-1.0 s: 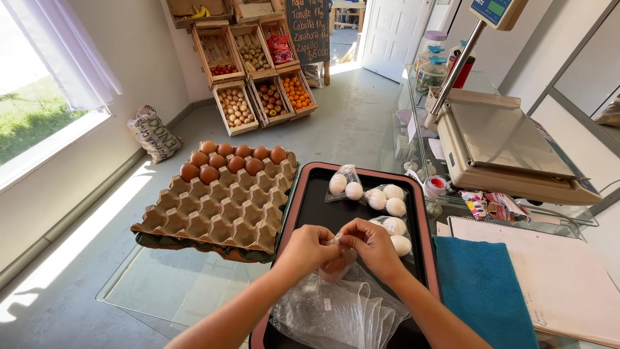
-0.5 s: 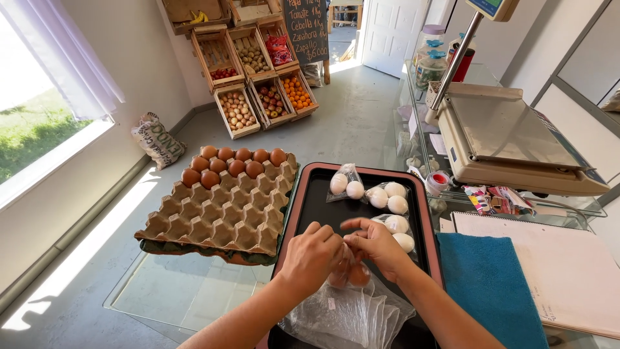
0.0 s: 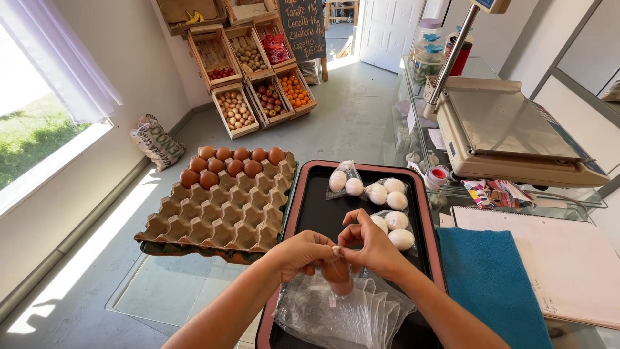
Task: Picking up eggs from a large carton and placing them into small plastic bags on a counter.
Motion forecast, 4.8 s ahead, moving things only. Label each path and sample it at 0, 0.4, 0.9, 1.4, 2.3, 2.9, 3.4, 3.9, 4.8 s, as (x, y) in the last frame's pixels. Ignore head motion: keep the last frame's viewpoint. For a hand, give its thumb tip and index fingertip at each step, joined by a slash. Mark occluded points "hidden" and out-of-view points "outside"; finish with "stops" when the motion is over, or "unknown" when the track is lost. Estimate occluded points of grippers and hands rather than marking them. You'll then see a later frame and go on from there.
left hand: (335, 256)/(334, 260) (329, 259)/(331, 261) (335, 250)/(329, 255) (336, 252)/(340, 249) (323, 246)/(331, 248) (343, 242)/(341, 241) (343, 256)/(335, 256) (335, 250)/(335, 248) (331, 251)/(333, 255)
right hand: (339, 256)/(342, 226) (336, 257)/(336, 253) (336, 253)/(340, 251) (344, 246)/(345, 246) (355, 237)/(357, 239) (340, 238)/(349, 244) (337, 243)/(342, 250) (333, 257)/(341, 240) (336, 249)/(338, 249)

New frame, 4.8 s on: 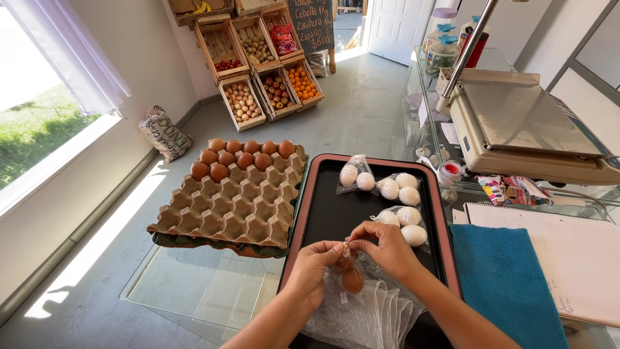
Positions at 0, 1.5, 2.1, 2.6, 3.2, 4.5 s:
small plastic bag of brown eggs: (349, 271) (351, 262) (353, 255) (350, 206) (359, 203) (356, 201)
empty clear plastic bag: hidden hidden hidden (351, 291) (356, 290) (372, 292)
left hand: (343, 245)/(345, 250) (345, 240)/(342, 247) (358, 263)/(352, 219) (342, 190)/(337, 195) (352, 189)/(340, 196) (365, 256)/(359, 264)
right hand: (348, 244)/(350, 243) (353, 239)/(358, 242) (356, 228)/(357, 234) (441, 177)/(437, 173) (385, 279)/(373, 270) (387, 207)/(382, 231)

